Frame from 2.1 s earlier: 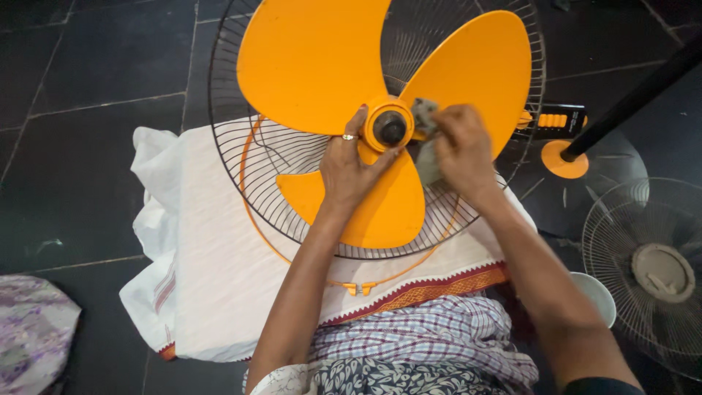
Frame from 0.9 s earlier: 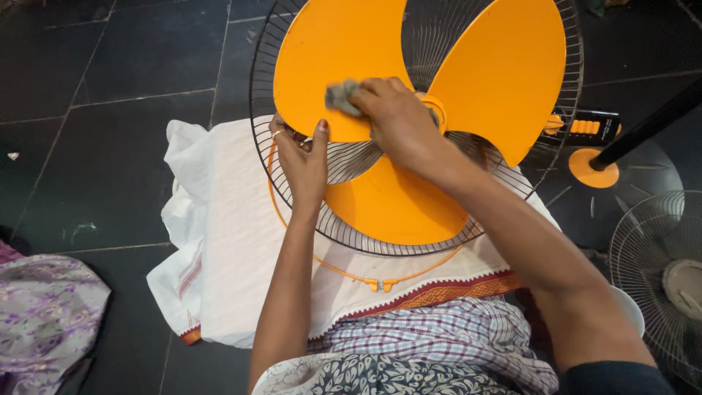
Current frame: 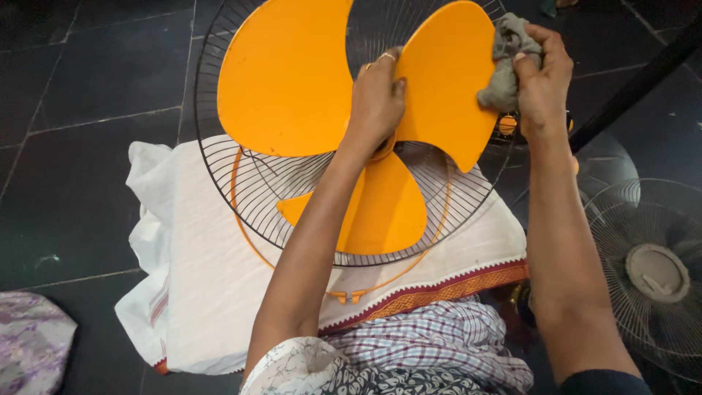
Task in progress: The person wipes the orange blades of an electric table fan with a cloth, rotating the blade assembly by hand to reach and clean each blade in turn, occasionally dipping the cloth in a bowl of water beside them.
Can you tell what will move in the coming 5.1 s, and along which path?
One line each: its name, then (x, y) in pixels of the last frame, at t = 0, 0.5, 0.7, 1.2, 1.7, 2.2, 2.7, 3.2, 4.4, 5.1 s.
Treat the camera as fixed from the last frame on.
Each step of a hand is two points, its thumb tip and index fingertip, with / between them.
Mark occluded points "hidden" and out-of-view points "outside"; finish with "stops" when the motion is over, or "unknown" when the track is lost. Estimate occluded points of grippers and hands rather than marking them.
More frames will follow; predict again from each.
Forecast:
orange three-blade fan rotor: (374, 135) (369, 134) (367, 129) (364, 131) (362, 128) (358, 127) (360, 126) (357, 126) (361, 130) (362, 130)
grey cleaning cloth: (508, 61) (490, 17) (469, 29) (414, 60) (451, 45) (502, 55) (514, 110) (502, 140) (492, 196) (530, 182)
left hand: (402, 80)/(398, 44) (398, 81)/(403, 54) (405, 88)/(390, 60) (406, 82)/(349, 37) (402, 83)/(363, 48) (399, 78)/(389, 77) (399, 76)/(388, 82) (394, 74)/(383, 83) (391, 68)/(382, 73) (398, 86)/(388, 62)
right hand: (523, 57)/(527, 29) (489, 6)/(489, 4) (403, 33)/(422, 39) (365, 52)/(391, 75) (398, 47)/(432, 62) (473, 8)/(460, 49) (536, 64)/(484, 83) (483, 104)/(457, 96) (512, 191)/(502, 179) (574, 160)/(520, 153)

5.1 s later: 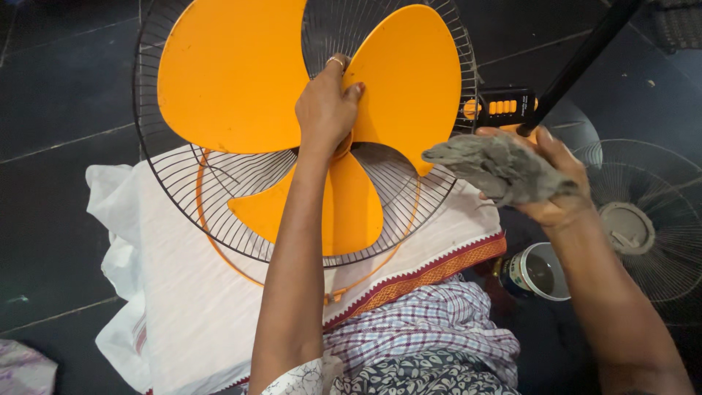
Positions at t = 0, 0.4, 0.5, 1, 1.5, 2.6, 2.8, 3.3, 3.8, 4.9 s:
grey cleaning cloth: (499, 168) (562, 278) (536, 274) hidden hidden (542, 277) (548, 280) (573, 277) (557, 275) (370, 29)
left hand: (359, 85)/(345, 62) (356, 85)/(341, 60) (355, 83)/(341, 60) (354, 84)/(341, 61) (357, 82)/(348, 59) (358, 81)/(348, 57) (359, 82)/(349, 58) (358, 82)/(348, 58) (360, 85)/(349, 58) (327, 50)/(334, 47)
right hand: (538, 142)/(487, 140) (561, 260)/(563, 250) (551, 270)/(552, 260) (515, 275)/(515, 272) (504, 271)/(502, 272) (521, 266)/(519, 263) (532, 262)/(529, 259) (572, 253)/(566, 251) (553, 243)/(554, 259) (386, 58)/(375, 37)

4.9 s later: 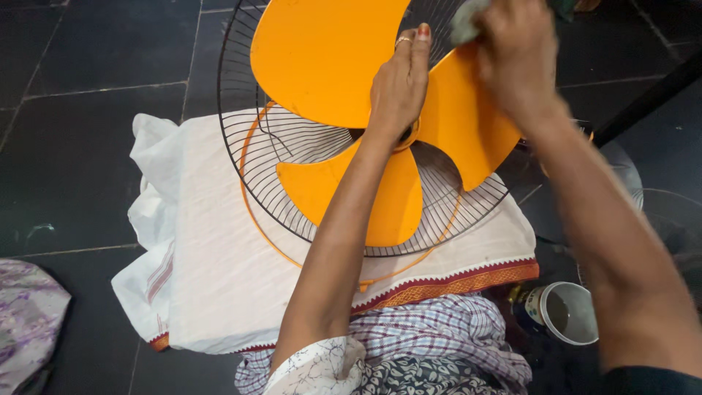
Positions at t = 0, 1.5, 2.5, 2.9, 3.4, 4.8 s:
grey cleaning cloth: (469, 20) (451, 85) (454, 88) (525, 77) (467, 82) (539, 126)
left hand: (421, 34)/(421, 34) (423, 46)/(416, 24) (428, 44)/(403, 16) (428, 42)/(410, 28) (427, 43)/(400, 18) (452, 104)/(442, 90)
right hand: (476, 53)/(474, 29) (427, 73)/(442, 68) (441, 90)/(459, 80) (502, 92)/(525, 82) (437, 96)/(449, 93) (539, 92)/(501, 95)

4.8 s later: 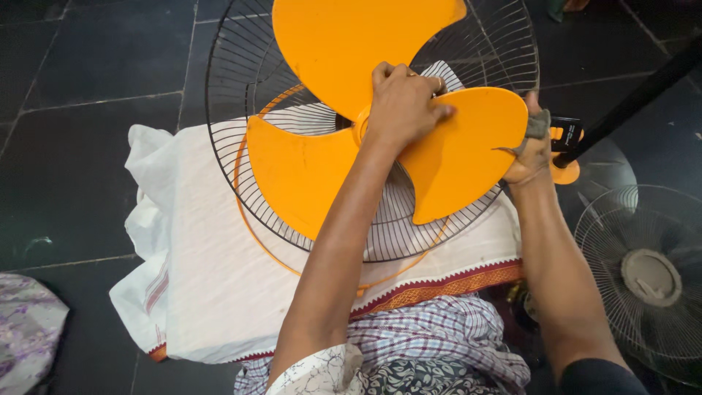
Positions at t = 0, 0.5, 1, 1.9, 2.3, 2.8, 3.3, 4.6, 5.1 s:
grey cleaning cloth: (534, 128) (525, 155) (523, 163) (518, 177) (482, 213) (458, 235) (489, 238) (545, 114) (459, 88)
left hand: (449, 108)/(438, 94) (445, 96)/(434, 95) (445, 95)/(431, 97) (444, 92)/(433, 90) (441, 86)/(430, 89) (442, 84)/(433, 86) (448, 85)/(437, 81) (441, 102)/(441, 83) (443, 105)/(433, 79)
right hand: (533, 96)/(496, 99) (506, 128)/(486, 115) (479, 121)/(451, 112) (527, 128)/(501, 122) (483, 176)/(471, 175) (474, 214)/(451, 204) (514, 224)/(490, 215) (571, 136)/(566, 108) (464, 65)/(452, 67)

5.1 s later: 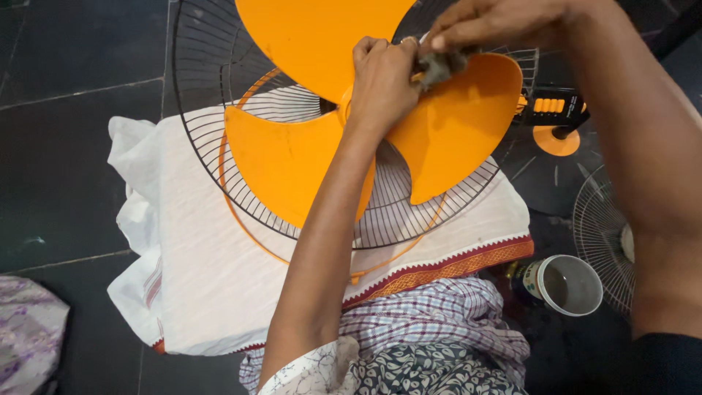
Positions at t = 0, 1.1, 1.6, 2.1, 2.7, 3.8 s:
left hand: (427, 85)/(414, 58) (423, 80)/(417, 65) (423, 76)/(415, 68) (425, 80)/(418, 76) (419, 77)/(414, 77) (413, 62)/(406, 66)
right hand: (445, 41)/(433, 45) (470, 35)/(468, 59) (465, 47)/(449, 60) (422, 83)/(422, 99) (427, 80)/(425, 105) (496, 101)/(469, 95)

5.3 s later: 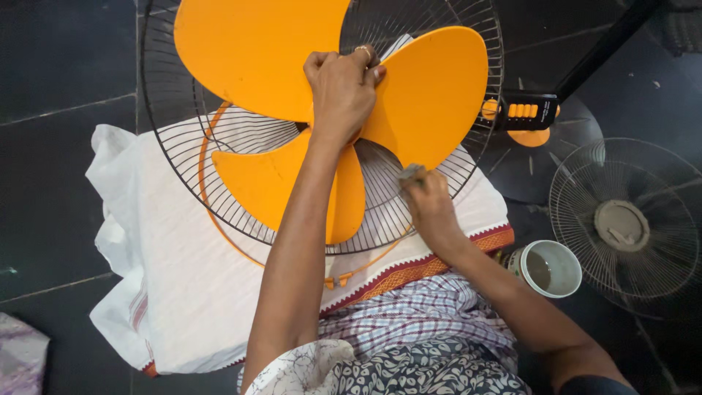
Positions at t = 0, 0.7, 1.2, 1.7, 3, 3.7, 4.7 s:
orange three-blade fan rotor: (336, 122) (343, 121) (348, 117) (351, 115) (343, 119) stops
grey cleaning cloth: (412, 176) (500, 146) (485, 75) (481, 113) outside outside (490, 147)
left hand: (381, 66)/(374, 65) (372, 61)/(377, 54) (349, 74)/(355, 58) (283, 58)/(232, 21) (320, 25)/(350, 56) (351, 53)/(346, 36) (342, 51)/(340, 36)
right hand: (407, 196)/(403, 179) (529, 129)/(505, 115) (483, 52)/(507, 12) (458, 88)/(464, 66) (374, 53)/(349, 17) (413, 27)/outside (488, 162)/(488, 142)

